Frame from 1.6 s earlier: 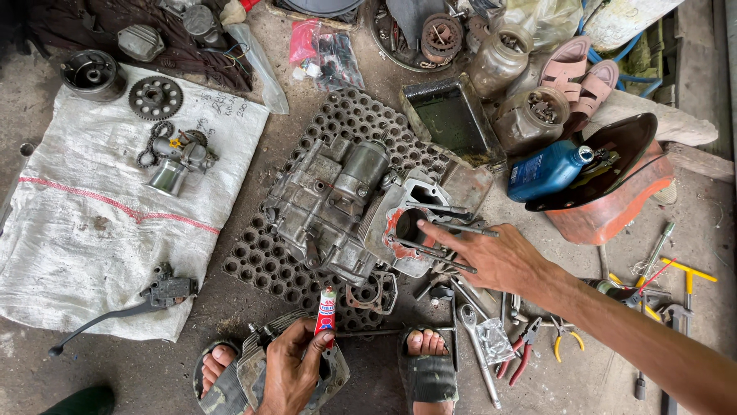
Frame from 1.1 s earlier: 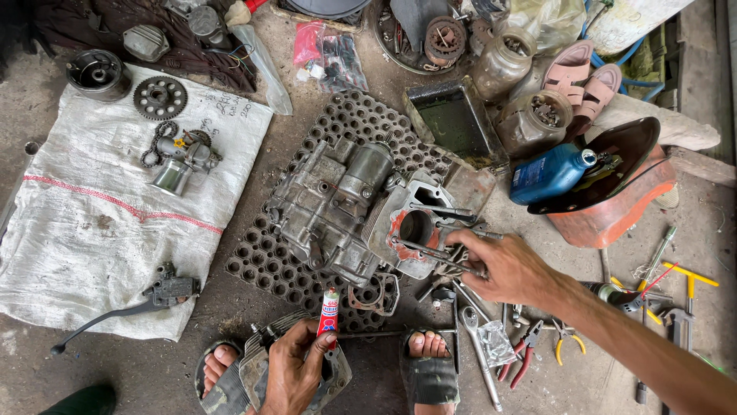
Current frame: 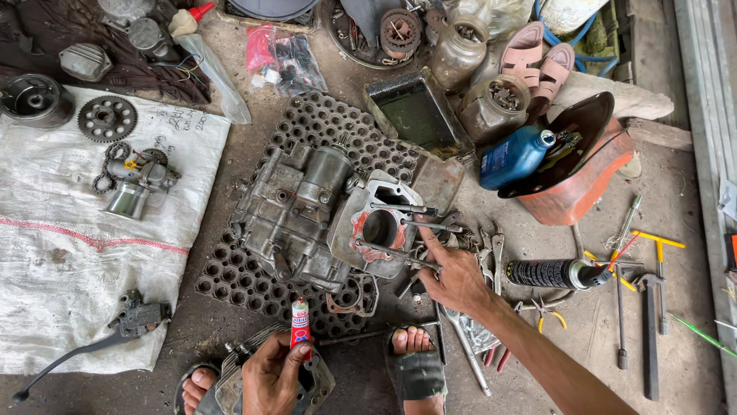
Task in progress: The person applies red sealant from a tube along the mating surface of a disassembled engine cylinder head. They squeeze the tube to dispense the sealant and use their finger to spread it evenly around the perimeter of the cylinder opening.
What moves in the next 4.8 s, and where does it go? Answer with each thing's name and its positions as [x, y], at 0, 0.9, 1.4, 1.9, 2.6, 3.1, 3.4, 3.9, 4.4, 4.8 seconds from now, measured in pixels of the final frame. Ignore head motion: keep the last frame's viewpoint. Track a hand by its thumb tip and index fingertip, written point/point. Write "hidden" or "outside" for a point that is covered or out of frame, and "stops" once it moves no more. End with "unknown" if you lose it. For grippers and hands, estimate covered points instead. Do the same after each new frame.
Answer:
red and white sealant tube: [301, 326] [310, 322] [440, 338] [456, 285] [453, 278] [454, 272] [307, 246] [255, 215] [254, 172] [257, 148]
left hand: [307, 346]/[307, 344] [320, 346]/[317, 341] [445, 372]/[428, 381] [454, 311]/[449, 310] [446, 287]/[446, 294] [449, 287]/[447, 292] [336, 263]/[337, 264] [267, 224]/[271, 224] [255, 182]/[254, 185] [255, 166]/[253, 165]
right hand: [429, 268]/[426, 222] [494, 345]/[512, 305] [533, 378]/[561, 285] [494, 305]/[516, 229] [458, 293]/[472, 252] [463, 284]/[472, 249] [476, 275]/[516, 208] [437, 215]/[444, 162] [426, 268]/[440, 210] [415, 305]/[410, 248]

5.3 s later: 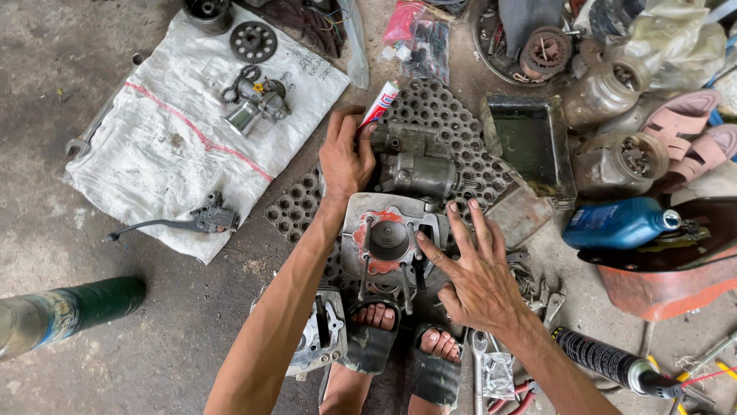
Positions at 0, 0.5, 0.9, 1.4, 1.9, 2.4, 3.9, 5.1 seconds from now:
right hand: [447, 286]/[415, 237] [460, 280]/[423, 234] [466, 266]/[419, 234] [459, 276]/[412, 240] [456, 271]/[419, 244] [450, 280]/[425, 259] [471, 258]/[437, 227] [477, 281]/[446, 248]

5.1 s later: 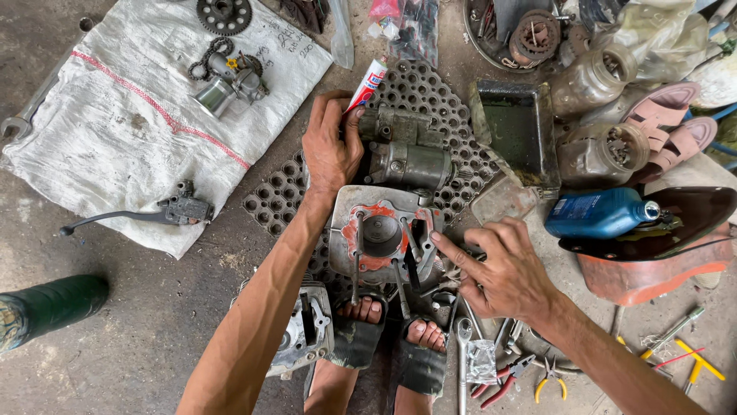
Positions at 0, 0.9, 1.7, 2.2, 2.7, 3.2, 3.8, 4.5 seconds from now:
right hand: [464, 276]/[433, 241] [461, 267]/[428, 242] [454, 253]/[424, 221] [427, 229]/[364, 203] [439, 244]/[367, 217] [444, 231]/[379, 211] [459, 229]/[391, 215] [460, 285]/[428, 256]

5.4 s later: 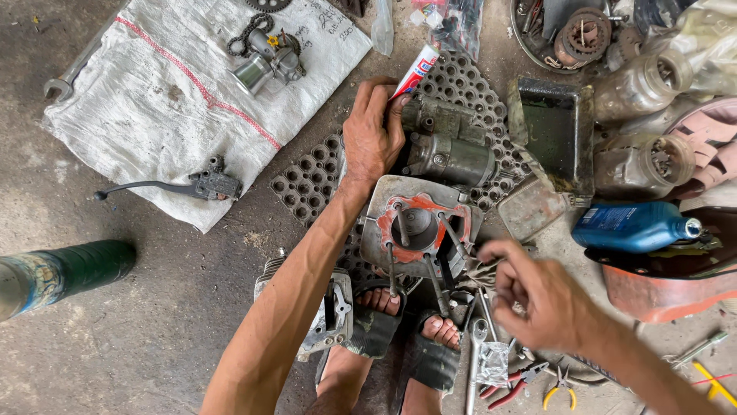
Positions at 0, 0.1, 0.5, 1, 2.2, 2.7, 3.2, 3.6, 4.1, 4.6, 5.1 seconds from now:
red and white sealant tube: [416, 73] [416, 72] [413, 72] [467, 133] [515, 138] [518, 123] [502, 126] [498, 125] [527, 183] [534, 192] [524, 174]
left hand: [403, 95]/[401, 91] [404, 95]/[400, 92] [401, 96]/[397, 98] [443, 155]/[444, 148] [489, 168]/[483, 161] [493, 156]/[485, 153] [481, 158]/[474, 160] [474, 156]/[467, 162] [502, 192]/[490, 199] [507, 194]/[502, 204] [504, 189]/[488, 195]
right hand: [499, 307]/[478, 271] [490, 315]/[478, 286] [451, 329]/[444, 300] [467, 326]/[486, 293] [448, 314]/[443, 279] [460, 305]/[458, 272] [448, 313]/[445, 280] [468, 303]/[462, 263] [579, 229]/[663, 181] [558, 211]/[601, 172] [476, 293]/[507, 250]

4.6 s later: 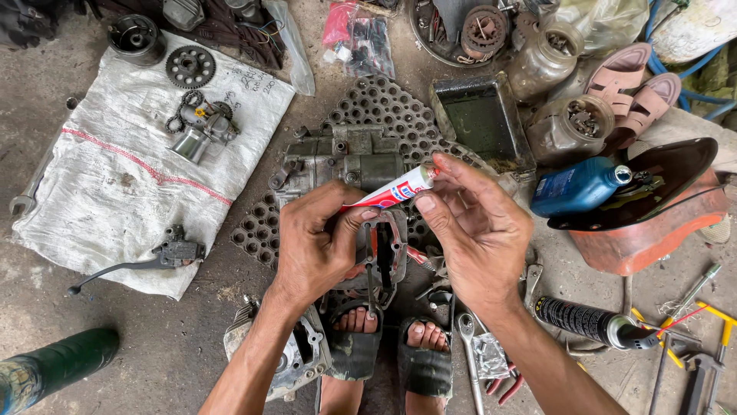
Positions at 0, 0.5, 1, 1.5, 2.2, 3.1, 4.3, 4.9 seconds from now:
red and white sealant tube: [394, 191] [382, 178] stops
left hand: [369, 200]/[374, 209] [366, 196]/[363, 204] [363, 195]/[357, 207] stops
right hand: [422, 202]/[442, 160] [410, 293]/[419, 245] [422, 303]/[411, 254] [420, 303]/[401, 261] [412, 314]/[396, 286] [421, 278]/[397, 243] [421, 290]/[398, 248] [424, 285]/[399, 253]

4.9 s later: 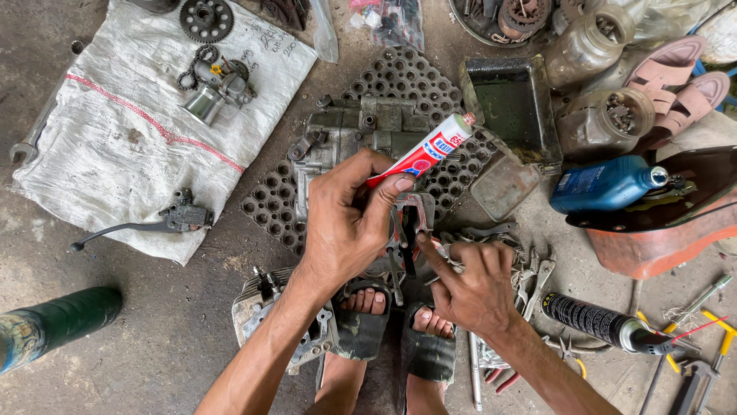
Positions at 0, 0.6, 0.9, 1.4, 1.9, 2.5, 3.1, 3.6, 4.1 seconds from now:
red and white sealant tube: [426, 153] [438, 164] [451, 180] [448, 180] [441, 169] stops
left hand: [407, 174]/[397, 187] [416, 174]/[412, 187] [428, 187]/[421, 200] [423, 184]/[422, 200] [417, 180]/[413, 192] stops
right hand: [443, 273]/[422, 238] [459, 272]/[433, 243] [495, 224]/[528, 160] [486, 224]/[505, 175] [443, 270]/[417, 231] [455, 265]/[427, 232] [448, 273]/[421, 251] [455, 267]/[428, 240] [444, 255]/[417, 222]

